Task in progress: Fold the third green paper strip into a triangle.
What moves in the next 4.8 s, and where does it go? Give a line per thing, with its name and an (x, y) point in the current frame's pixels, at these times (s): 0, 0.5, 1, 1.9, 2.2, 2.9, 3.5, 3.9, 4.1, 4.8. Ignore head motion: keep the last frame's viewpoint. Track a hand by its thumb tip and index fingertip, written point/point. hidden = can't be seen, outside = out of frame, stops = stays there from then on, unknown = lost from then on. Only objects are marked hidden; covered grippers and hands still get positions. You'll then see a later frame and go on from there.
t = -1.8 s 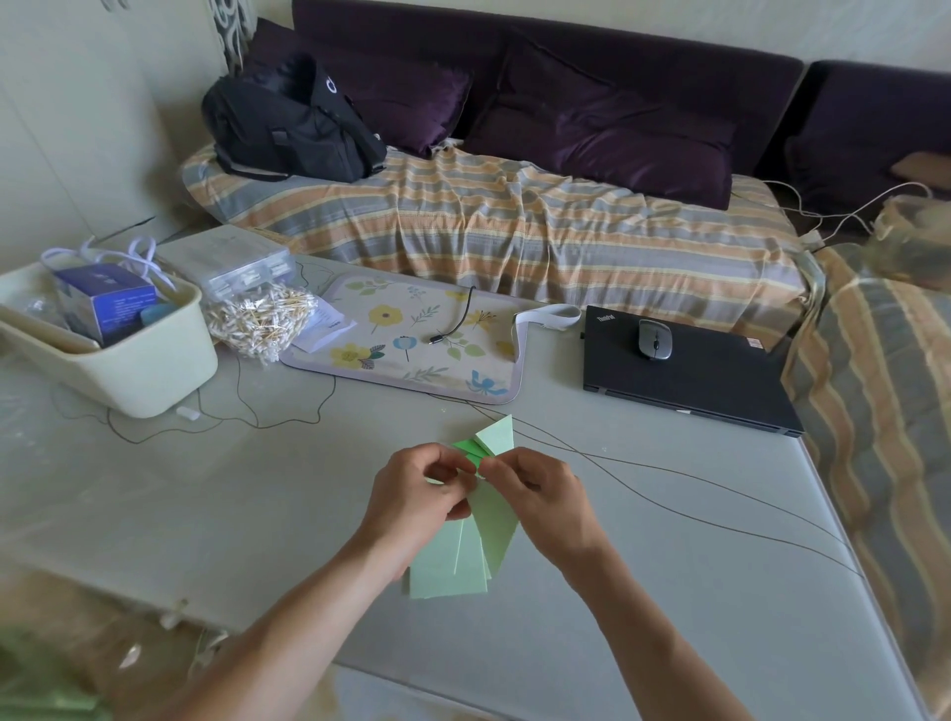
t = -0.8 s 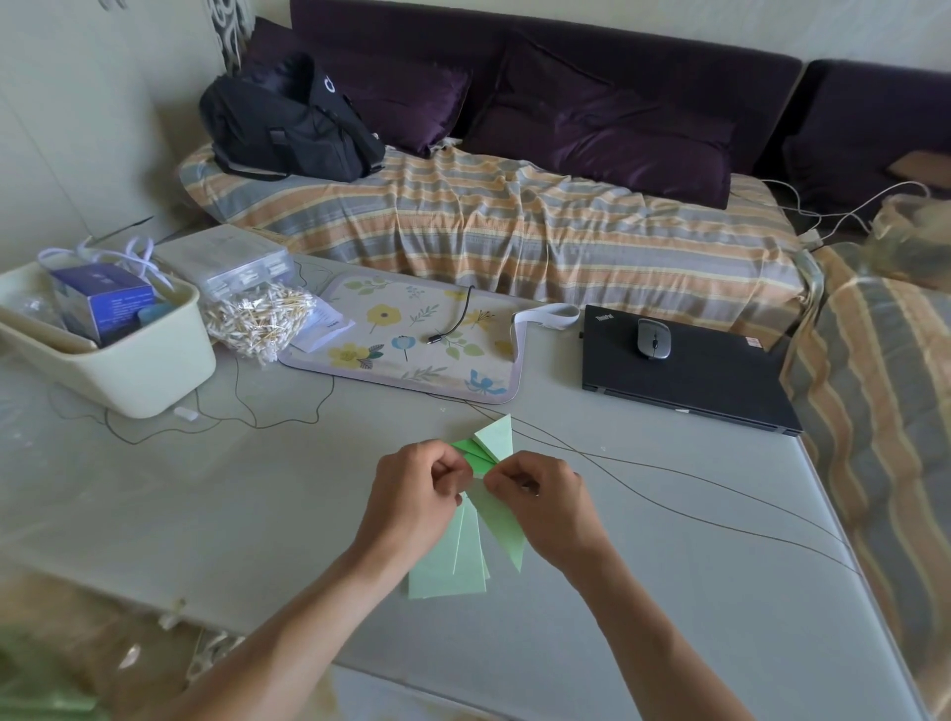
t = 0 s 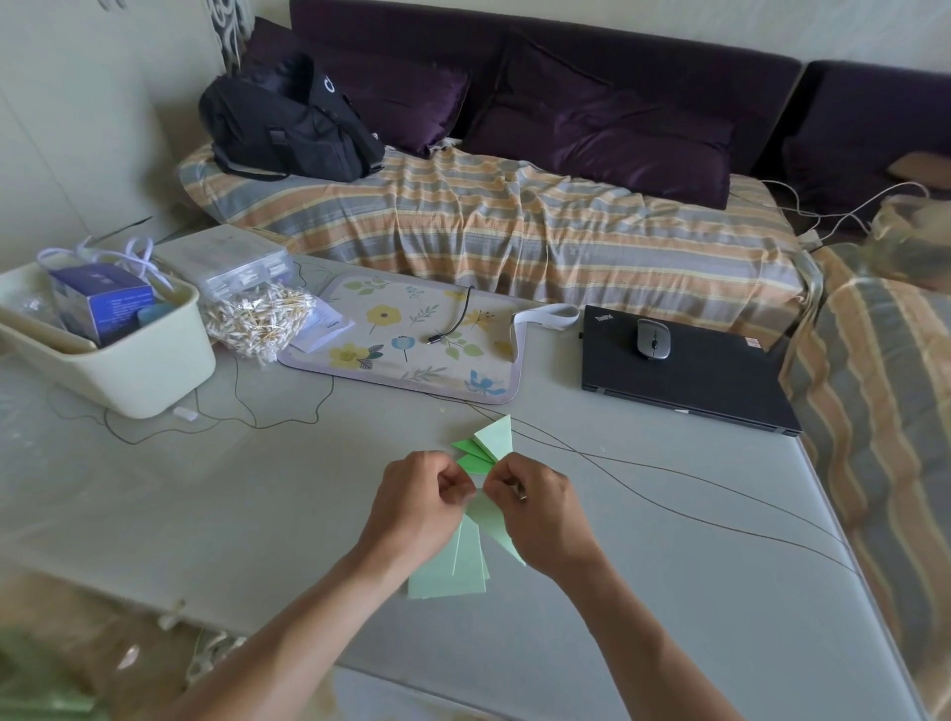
light green paper strip: (493, 520) (492, 520) (498, 517) (492, 510) (489, 514) (488, 509) (486, 517) (478, 510) (480, 522) (469, 523)

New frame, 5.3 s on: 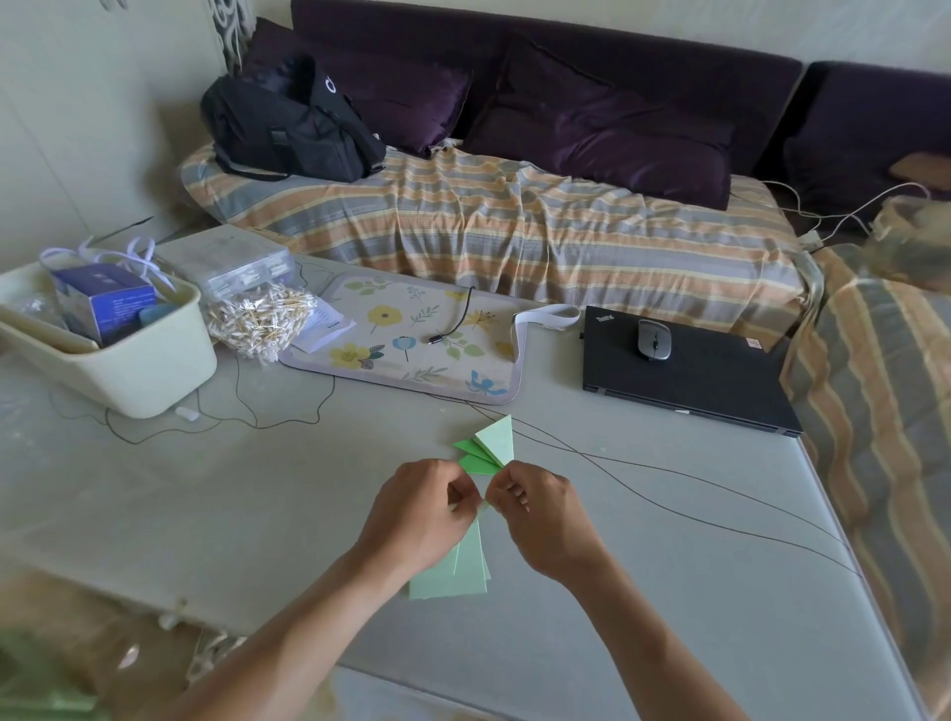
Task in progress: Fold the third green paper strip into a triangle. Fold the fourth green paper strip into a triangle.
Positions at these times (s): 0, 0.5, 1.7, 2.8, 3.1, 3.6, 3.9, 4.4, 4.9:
light green paper strip: (478, 505) (474, 504) (473, 480) (461, 481) (495, 454) (509, 448) stops
light green paper strip: (437, 572) (437, 572) (437, 572) (437, 572) (437, 572) (435, 534) (437, 534) (444, 523) (447, 538)
left hand: (474, 490)/(473, 501) (452, 479)/(455, 491) (467, 496)/(462, 520) (436, 495)/(434, 518) (445, 550)/(437, 480) (396, 542)/(428, 495) (402, 547)/(439, 492) (439, 536)/(424, 448) (423, 475)/(427, 473)
right hand: (502, 493)/(496, 506) (520, 481)/(514, 492) (503, 479)/(501, 486) (508, 507)/(501, 507) (528, 495)/(522, 494) (522, 493)/(507, 484) (484, 511)/(478, 530) (474, 502)/(476, 511) (488, 504)/(493, 501)

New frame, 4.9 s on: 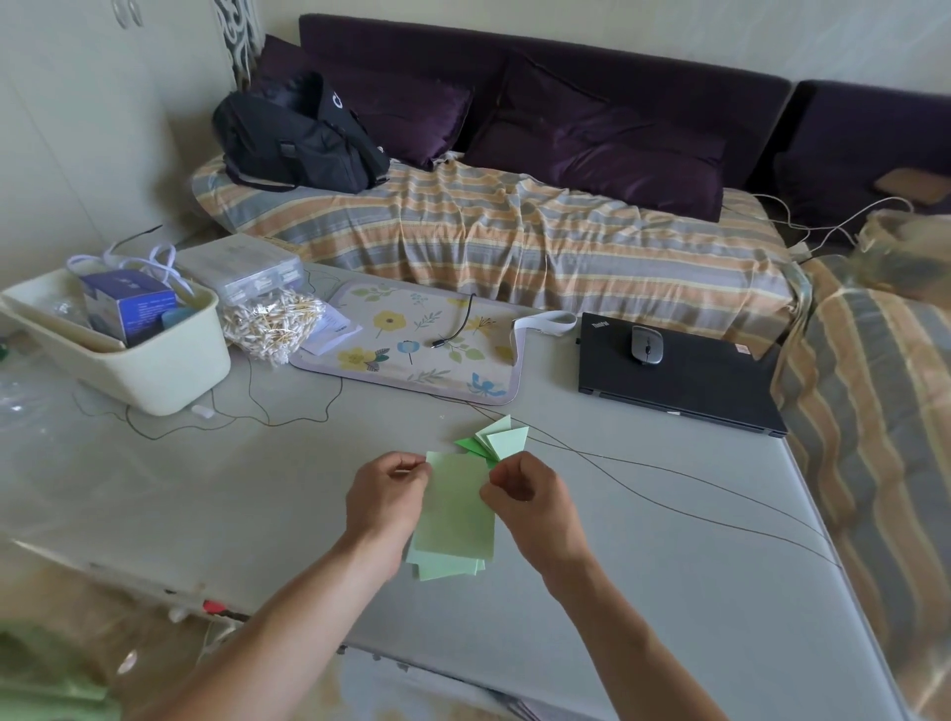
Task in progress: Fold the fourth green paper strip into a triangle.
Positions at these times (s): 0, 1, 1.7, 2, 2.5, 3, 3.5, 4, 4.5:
light green paper strip: (455, 507) (471, 513) (483, 527) (485, 533) (470, 520) (451, 504) (469, 486) (475, 480) (492, 486)
left hand: (428, 467)/(432, 465) (453, 455)/(457, 471) (472, 485)/(469, 506) (468, 494)/(492, 503) (445, 469)/(478, 494) (458, 476)/(477, 484) (461, 461)/(498, 460) (477, 464)/(493, 454) (486, 473)/(489, 459)
right hand: (489, 494)/(494, 491) (480, 487)/(480, 485) (505, 505)/(509, 507) (503, 501)/(504, 504) (534, 504)/(490, 509) (485, 516)/(486, 515) (505, 478)/(501, 486) (496, 469)/(506, 450) (486, 479)/(481, 493)

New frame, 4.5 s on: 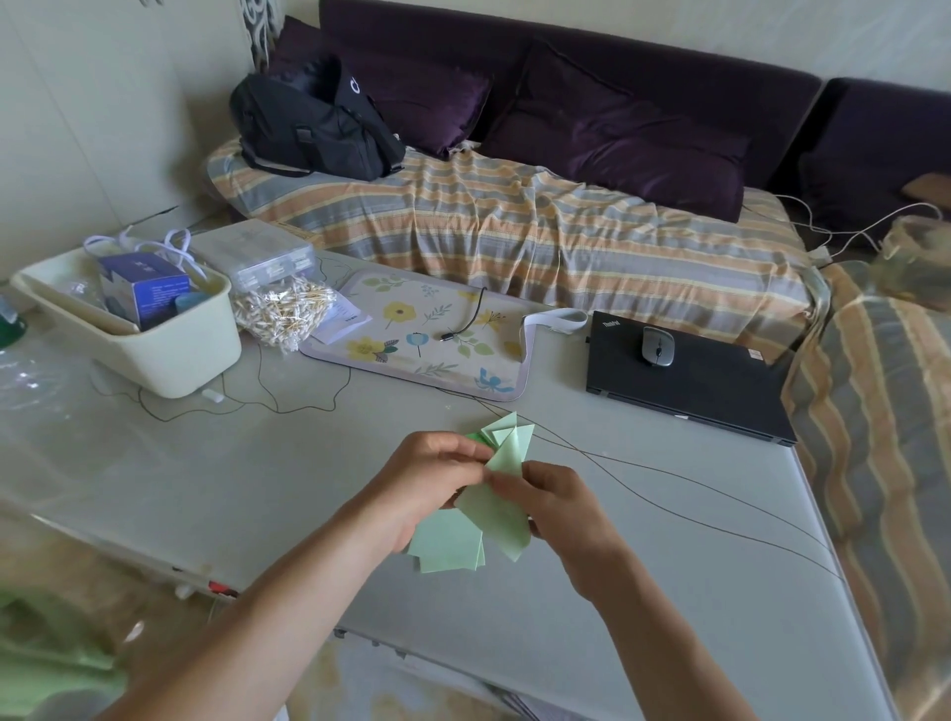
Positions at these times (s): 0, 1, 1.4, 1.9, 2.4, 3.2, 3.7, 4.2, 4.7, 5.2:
light green paper strip: (499, 500) (496, 516) (493, 515) (504, 501) (513, 500) (506, 510) (503, 512) (498, 504) (496, 490) (491, 478)
left hand: (490, 472)/(494, 458) (492, 460)/(490, 463) (490, 444)/(488, 455) (494, 460)/(496, 463) (503, 462)/(503, 466) (489, 491)/(485, 498) (489, 483)/(496, 489) (482, 475)/(471, 482) (476, 469)/(478, 473) (467, 460)/(463, 464)
right hand: (490, 478)/(485, 490) (484, 490)/(481, 508) (481, 490)/(472, 501) (498, 470)/(494, 491) (503, 460)/(500, 485) (516, 451)/(515, 465) (522, 446)/(511, 460) (511, 452)/(500, 466) (510, 455)/(503, 472) (506, 460)/(501, 479)

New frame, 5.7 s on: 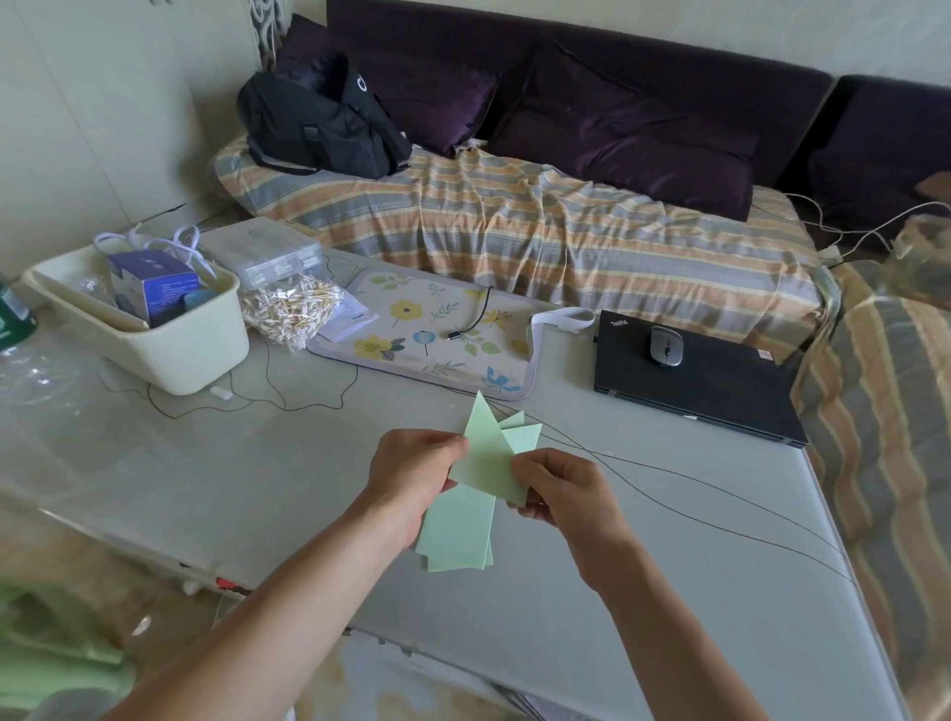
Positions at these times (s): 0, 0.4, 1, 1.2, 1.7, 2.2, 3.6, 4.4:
light green paper strip: (487, 456) (487, 501) (503, 465) (495, 486) (500, 466) (501, 467) (506, 502) (507, 517)
left hand: (463, 441)/(467, 448) (476, 458)/(472, 446) (486, 484)/(488, 479) (481, 452)/(486, 455) (464, 444)/(469, 449) (472, 453)/(478, 454) (491, 459)/(484, 450) (491, 463)/(497, 464)
right hand: (516, 467)/(508, 479) (515, 485)/(507, 481) (516, 473)/(512, 472) (507, 485)/(498, 483) (517, 470)/(510, 461) (512, 471)/(508, 456) (508, 461)/(501, 482) (504, 468)/(499, 485)

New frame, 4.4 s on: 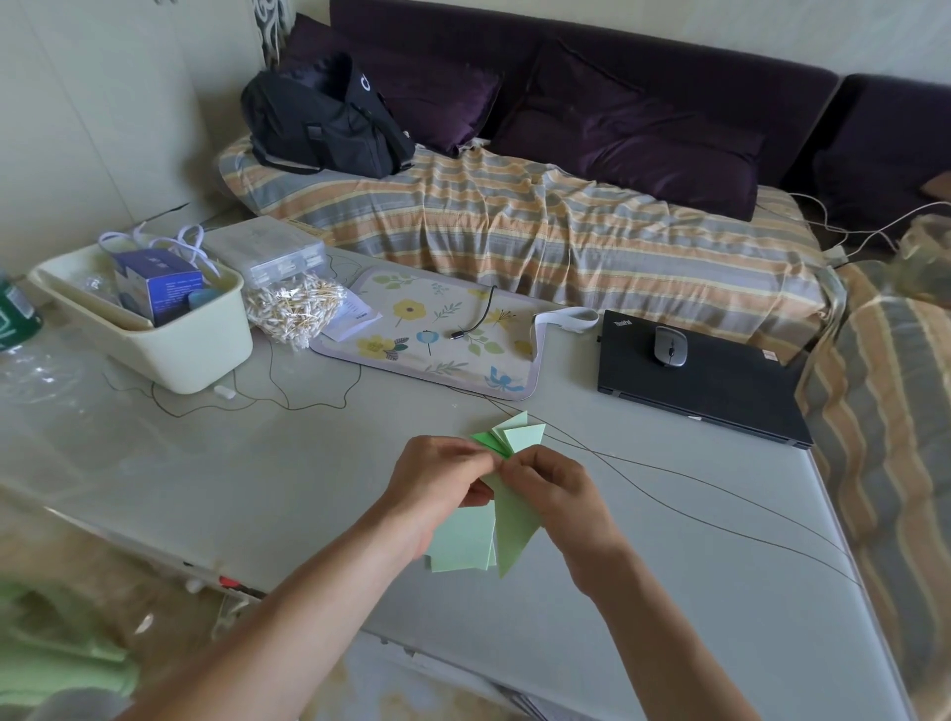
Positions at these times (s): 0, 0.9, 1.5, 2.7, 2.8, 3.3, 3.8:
light green paper strip: (511, 517) (502, 510) (512, 512) (517, 514) (514, 515) (514, 520) (500, 491)
left hand: (495, 463)/(501, 465) (485, 450)/(487, 449) (496, 459)/(498, 458) (507, 473)/(502, 489) (500, 478)/(502, 489) (496, 491)/(505, 500) (459, 465)/(491, 445)

